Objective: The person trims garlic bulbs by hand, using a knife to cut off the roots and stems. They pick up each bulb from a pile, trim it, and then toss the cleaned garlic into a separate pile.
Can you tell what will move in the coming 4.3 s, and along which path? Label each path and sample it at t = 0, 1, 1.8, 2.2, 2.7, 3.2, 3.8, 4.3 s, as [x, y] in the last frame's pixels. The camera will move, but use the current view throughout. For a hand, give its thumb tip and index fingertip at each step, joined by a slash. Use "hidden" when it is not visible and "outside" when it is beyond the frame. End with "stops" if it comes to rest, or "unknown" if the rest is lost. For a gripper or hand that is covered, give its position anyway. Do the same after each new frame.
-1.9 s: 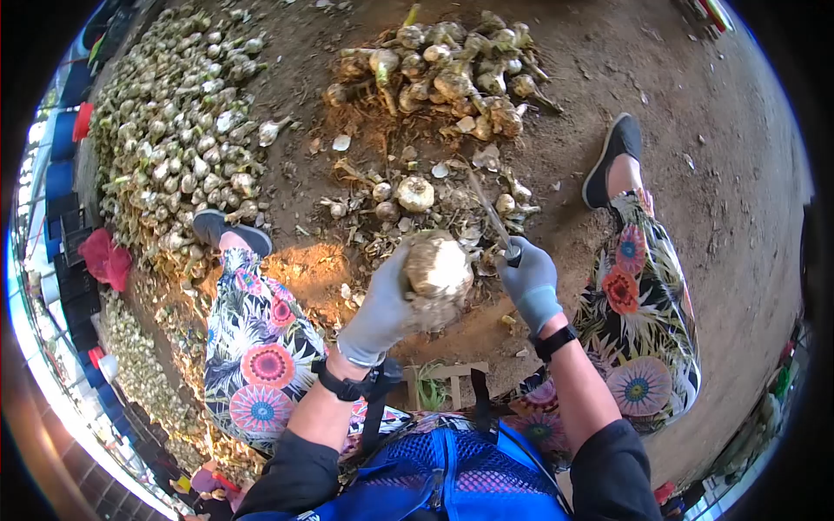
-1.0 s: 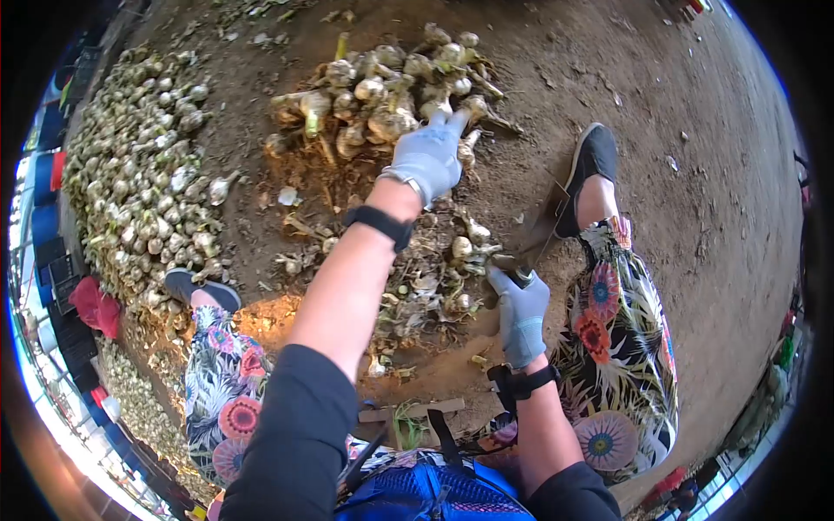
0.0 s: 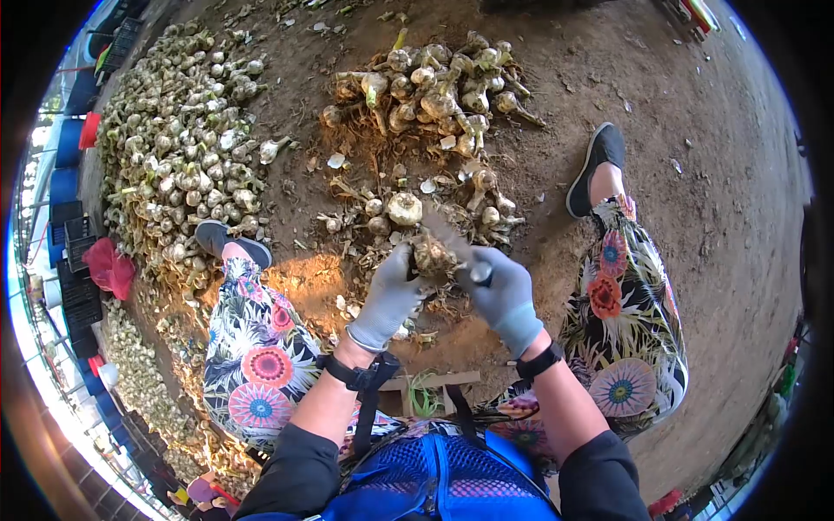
steel cleaver knife: [455, 244] [426, 256] [558, 193] [429, 265] [464, 241] [515, 213] [551, 196] [498, 192]
dirty garlic bulb: [434, 255] [391, 269] hidden hidden hidden hidden hidden hidden
small garlic bulb: [483, 180] [483, 180] [494, 209] [439, 241] [422, 272] hidden hidden hidden
dirty garlic bulb: hidden hidden hidden hidden hidden hidden [473, 161] [439, 253]
large tan garlic bulb: hidden hidden hidden hidden hidden hidden [430, 117] [419, 150]
left hand: [441, 276]/[436, 243] [406, 299]/[413, 292] [484, 233]/[482, 204] [432, 277]/[421, 234] [436, 288]/[436, 257] [261, 167]/[235, 136] [466, 172]/[475, 149] [444, 278]/[435, 236]
right hand: [460, 268]/[461, 253] [451, 288]/[453, 281] [511, 217]/[514, 206] [476, 280]/[471, 262] [476, 267]/[475, 256] [488, 252]/[490, 246] [511, 226]/[511, 220] [452, 246]/[454, 228]

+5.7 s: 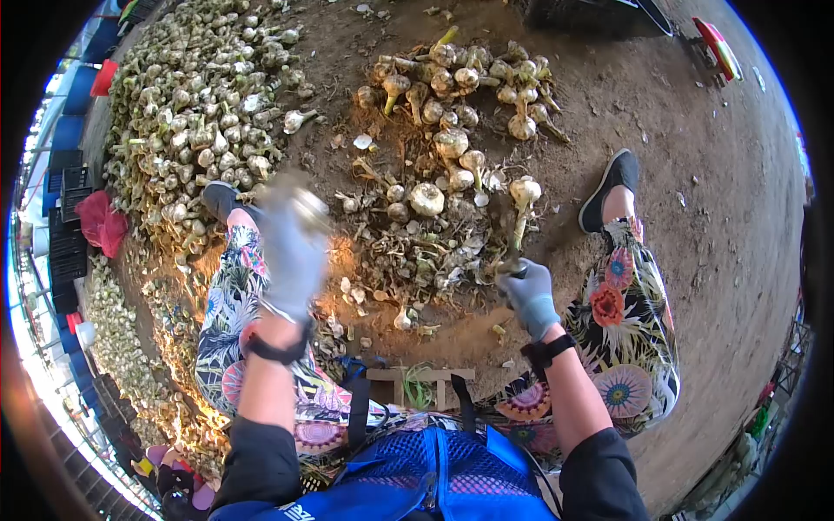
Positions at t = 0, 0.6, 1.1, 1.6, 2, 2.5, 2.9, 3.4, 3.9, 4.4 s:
steel cleaver knife: [508, 241] [550, 215] [506, 220] [405, 294] [473, 247] [512, 220] [556, 210] [476, 229] [486, 231] [524, 228]
white garlic bulb: [461, 180] [469, 172] [432, 258] [413, 265] [419, 285] [218, 182] hidden hidden hidden hidden
round garlic bulb: [472, 162] [472, 162] [472, 162] [472, 162] [472, 162] [472, 162] [460, 179] [449, 237] [444, 268] [269, 183]
left hand: [324, 215]/[301, 177] [478, 179]/[481, 158] [441, 280]/[437, 243] [407, 310]/[399, 250] [429, 319]/[427, 268] [250, 199]/[227, 169] [456, 194]/[469, 169] [462, 260]/[451, 224] [454, 297]/[449, 252] [296, 201]/[283, 173]
right hand: [497, 277]/[496, 271] [528, 235]/[525, 231] [452, 264]/[450, 245] [460, 299]/[449, 282] [480, 280]/[483, 268] [485, 275]/[485, 266] [515, 242]/[517, 234] [479, 265]/[484, 247] [506, 268]/[506, 257] [502, 270]/[501, 264]

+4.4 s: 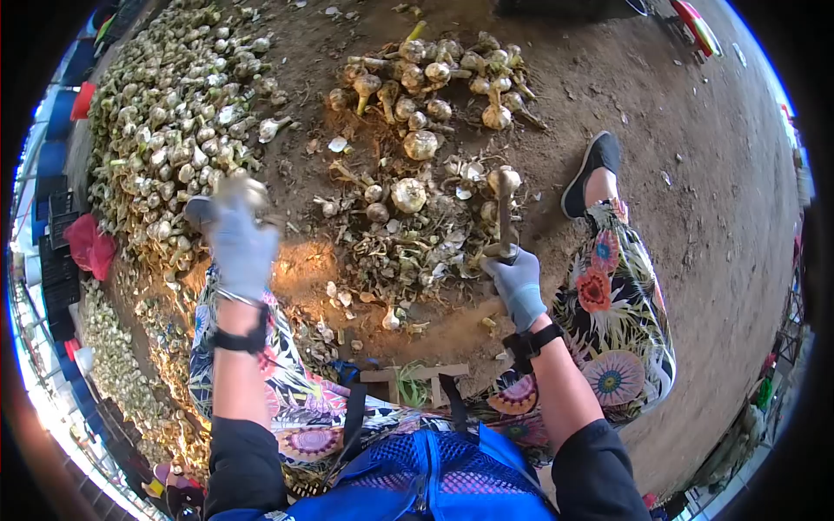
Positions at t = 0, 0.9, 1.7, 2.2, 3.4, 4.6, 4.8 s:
steel cleaver knife: [504, 219] [555, 197] [448, 220] [444, 231] [516, 185] [503, 199] [433, 232]
long-stemmed white garlic bulb: [504, 180] [491, 218] [426, 272] [413, 287] hidden hidden hidden
large tan garlic bulb: [420, 145] [420, 145] [420, 145] [420, 145] [451, 235] [427, 261] [401, 275]
left hand: [271, 211]/[256, 184] [483, 239]/[479, 219] [431, 280]/[426, 242] [409, 273]/[419, 264] [457, 262]/[460, 234] [398, 254]/[396, 217] [392, 273]/[399, 254]
right hand: [485, 264]/[484, 257] [515, 218]/[514, 209] [481, 262]/[480, 251] [437, 275]/[428, 253] [476, 233]/[476, 215] [456, 252]/[446, 239] [423, 269]/[419, 252]

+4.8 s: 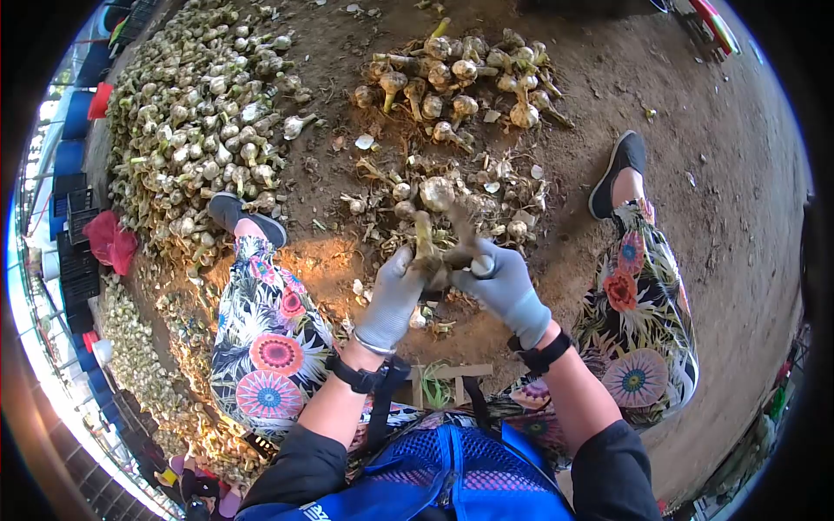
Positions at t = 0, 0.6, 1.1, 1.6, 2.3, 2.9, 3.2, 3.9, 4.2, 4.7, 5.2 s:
steel cleaver knife: [465, 232] [534, 199] [552, 183] [431, 256] [443, 234] [518, 215] [523, 207] [516, 204] [435, 277] [437, 284] [466, 256]
green-stemmed garlic bulb: [392, 82] [392, 82] [429, 141] [437, 230] [431, 261] hidden hidden hidden hidden hidden hidden
brownish garlic bulb: hidden hidden [382, 66] [382, 66] [382, 66] [382, 66] [373, 65] [448, 264] [434, 259] [431, 264] [418, 285]
left hand: [422, 273]/[430, 253] [328, 95]/[328, 95] [431, 158]/[424, 136] [440, 267]/[431, 224] [443, 294]/[457, 270] [332, 111]/[337, 86] [364, 118]/[370, 101] [467, 286]/[466, 249] [447, 295]/[443, 269] [442, 298]/[441, 275] [433, 307]/[422, 261]
right hand: [455, 269]/[450, 252] [506, 242]/[506, 232] [509, 214]/[511, 202] [479, 273]/[477, 257] [472, 266]/[471, 252] [495, 250]/[499, 246] [499, 233]/[504, 230] [475, 253]/[470, 251] [485, 296]/[481, 277] [471, 300]/[475, 281] [465, 290]/[464, 276]

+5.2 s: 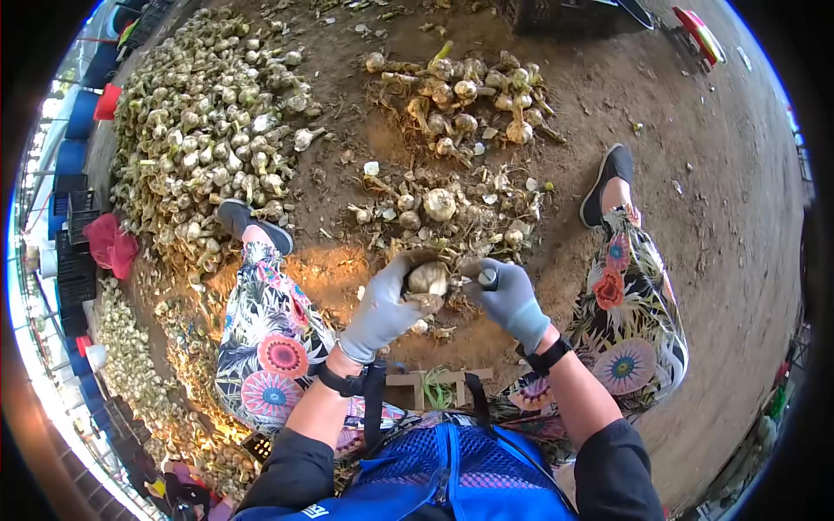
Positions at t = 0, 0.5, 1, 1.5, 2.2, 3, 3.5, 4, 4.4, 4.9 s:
steel cleaver knife: [469, 255] [439, 252] [531, 216] [558, 199] [452, 262] [433, 277] [442, 256] [552, 175] [520, 34] [503, 119]
small dirty garlic bulb: [444, 146] [444, 146] [444, 146] [501, 234] [446, 265] [445, 263] [432, 273] hidden hidden hidden
bunch of untrimmed garlic: [469, 99] [469, 99] [469, 99] [469, 99] [469, 99] [469, 99] [469, 99] [469, 99] [477, 101] [477, 181]
left hand: [441, 298]/[431, 257] [427, 311]/[434, 307] [423, 148]/[404, 143] [497, 246]/[507, 213] [462, 283]/[455, 262] [449, 294]/[440, 261] [443, 296]/[452, 294] [410, 100]/[387, 67] [449, 54]/[435, 45] [456, 177]/[461, 167]
right hand: [468, 286]/[467, 274] [465, 290]/[466, 278] [505, 255]/[507, 247] [520, 227]/[519, 218] [491, 279]/[487, 268] [473, 299]/[473, 282] [471, 287]/[470, 276] [527, 205]/[528, 198] [514, 55]/[516, 52] [501, 127]/[499, 116]

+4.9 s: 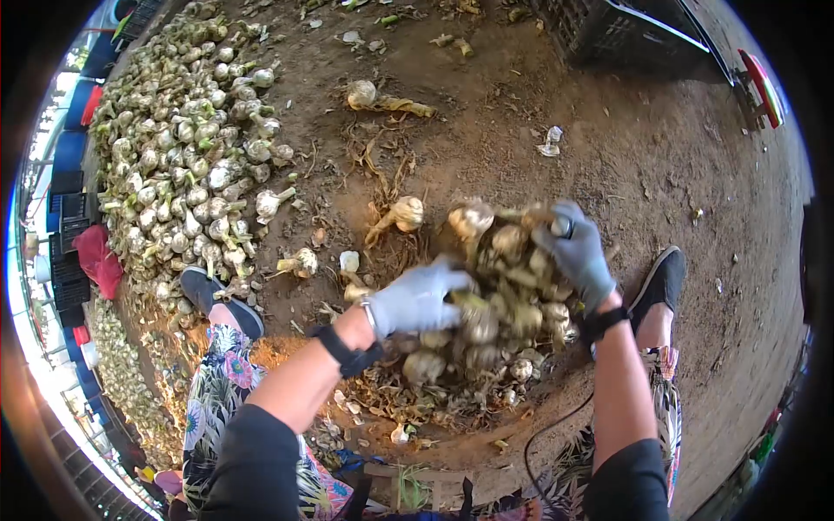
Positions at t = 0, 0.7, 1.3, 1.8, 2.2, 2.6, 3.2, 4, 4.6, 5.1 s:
steel cleaver knife: [541, 219] [550, 230] [537, 475] [434, 502] [360, 496] [351, 505] [435, 445] [511, 416] [515, 439] [387, 505]
garlic bulb with dry stem: [361, 94] [396, 199] [421, 499] [350, 519] [358, 488] [371, 479] [348, 518] hidden hidden hidden
large garlic bulb: hidden hidden hidden [392, 348] [392, 348] [392, 348] [392, 348] [392, 348] [428, 453] [389, 474]
bunch of untrimmed garlic: [489, 293] [466, 333] stops
left hand: [459, 311]/[468, 288] [432, 231]/[437, 209] [314, 466]/[318, 456] outside/[347, 508] [376, 513]/[359, 475] [383, 503]/[352, 471] outside/[352, 501] [334, 415]/[333, 395] [396, 470]/[402, 444] [383, 496]/[383, 476]
right hand: [536, 234]/[537, 212] [528, 273]/[530, 251] [449, 494]/[445, 468] outside/[387, 501] [409, 513]/[399, 506] outside/[403, 518] [449, 479]/[456, 464] [474, 453]/[478, 445] [452, 472]/[451, 451] [439, 515]/[432, 509]

